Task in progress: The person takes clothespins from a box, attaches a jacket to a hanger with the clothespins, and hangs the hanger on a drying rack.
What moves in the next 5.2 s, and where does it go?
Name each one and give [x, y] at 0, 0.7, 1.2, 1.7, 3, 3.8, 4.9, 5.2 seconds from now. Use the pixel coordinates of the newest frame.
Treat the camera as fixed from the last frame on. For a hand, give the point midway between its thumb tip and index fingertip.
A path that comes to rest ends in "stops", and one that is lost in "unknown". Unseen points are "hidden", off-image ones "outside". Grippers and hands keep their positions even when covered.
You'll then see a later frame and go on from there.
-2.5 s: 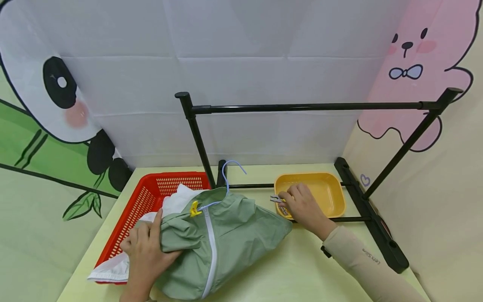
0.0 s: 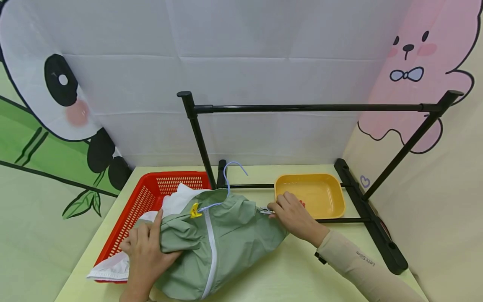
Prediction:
gray clothespin: hidden [267, 213] [266, 215] [266, 216] [267, 213] [266, 206] [264, 196] [264, 196]

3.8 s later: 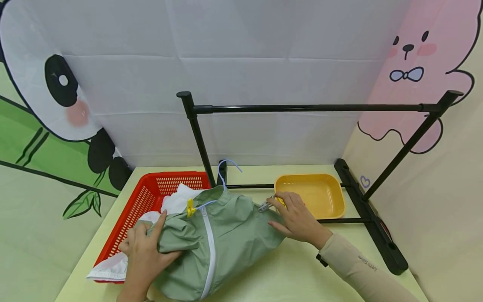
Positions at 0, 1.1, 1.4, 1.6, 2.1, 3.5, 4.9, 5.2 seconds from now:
gray clothespin: [266, 206] [264, 196] [264, 196] [264, 195] [264, 195] [268, 197] [283, 192] [286, 193]
green jacket on a blue hanger: [213, 242] [211, 238] [211, 238] [211, 237] [211, 238] [213, 235] [218, 224] [219, 223]
right hand: [262, 211] [263, 213] [261, 215] [260, 216] [259, 215] [264, 216] [275, 211] [277, 212]

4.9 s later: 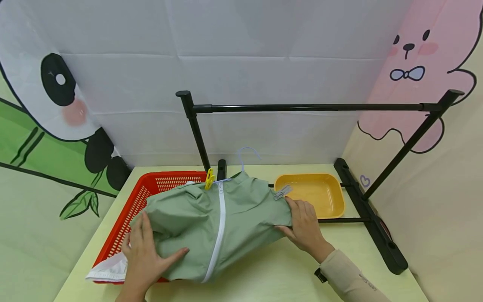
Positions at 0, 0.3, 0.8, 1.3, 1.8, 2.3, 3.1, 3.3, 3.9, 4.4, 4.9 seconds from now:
gray clothespin: [283, 192] [286, 193] [292, 194] [297, 194] [300, 195] [303, 196] [306, 198] [307, 199] [309, 202] stops
green jacket on a blue hanger: [217, 225] [219, 224] [223, 222] [226, 220] [228, 218] [230, 217] [231, 217] [233, 216] [235, 215] stops
white garment: [113, 267] [113, 267] [113, 267] [113, 267] [113, 267] [146, 243] [149, 239] [149, 239] [153, 243] [154, 254] [157, 254]
left hand: [161, 229] [159, 228] [157, 230] [157, 232] [155, 233] [152, 233] [148, 228] [150, 228] [156, 227] [163, 226] [167, 225]
right hand: [275, 211] [277, 212] [282, 212] [285, 212] [288, 212] [290, 213] [293, 215] [294, 216] [295, 218] stops

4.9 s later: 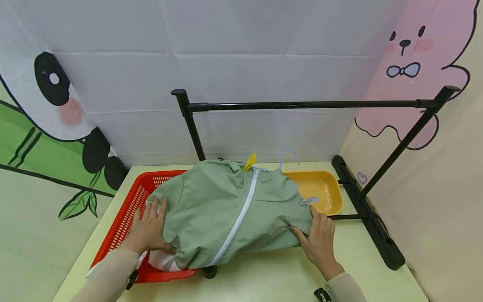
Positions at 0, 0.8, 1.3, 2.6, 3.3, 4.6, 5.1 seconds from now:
white garment: [155, 253] [158, 250] [161, 247] [152, 227] [151, 226] hidden hidden
left hand: [165, 225] [170, 224] [174, 221] [181, 220] [180, 222] unknown

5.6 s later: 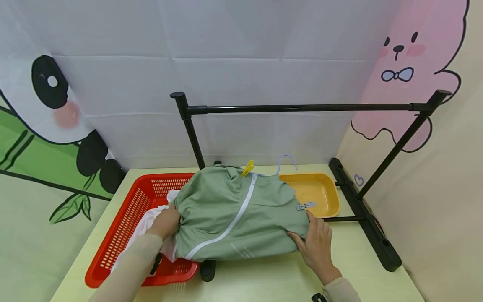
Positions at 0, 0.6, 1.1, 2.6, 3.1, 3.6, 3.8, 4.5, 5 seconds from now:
gray clothespin: [306, 206] [308, 206] [309, 205] [315, 202] [316, 202] [318, 202] stops
green jacket on a blue hanger: [239, 214] [239, 213] [240, 212] [246, 210] [247, 209] [249, 209] [251, 208] [253, 208] [257, 207]
white garment: [146, 228] [144, 226] [143, 226] [146, 220] [149, 217] [156, 212] [158, 211] [164, 211] [170, 212]
left hand: [170, 217] [168, 212] [167, 210] [168, 205] [172, 203] [177, 201] [179, 199] [190, 197] [202, 194]
right hand: [291, 221] [292, 221] [293, 221] [299, 218] [300, 218] [302, 217] stops

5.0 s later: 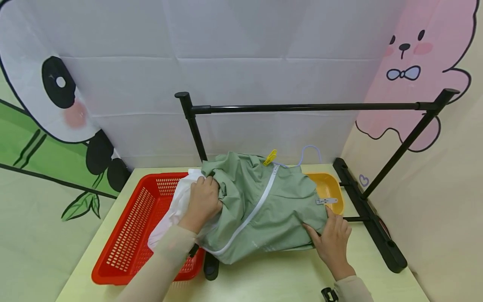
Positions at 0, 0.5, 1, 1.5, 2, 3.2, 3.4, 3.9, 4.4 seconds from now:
gray clothespin: [327, 200] [330, 200] [336, 200] [343, 201] [351, 202] [372, 207] [377, 208] [385, 210] [394, 209]
green jacket on a blue hanger: [263, 206] [268, 205] [276, 202] [285, 201] [294, 198] [316, 197] [320, 197] [328, 197] [336, 195]
white garment: [176, 211] [182, 210] [191, 208] [200, 205] [208, 205] [224, 203] [227, 204] [233, 205] [241, 206]
left hand: [207, 192] [216, 192] [227, 191] [237, 190] [247, 190] [269, 192] [272, 193] [278, 196] [287, 196]
right hand: [309, 216] [312, 215] [318, 214] [324, 214] [331, 215] [351, 217] [354, 217] [363, 219] [371, 219]

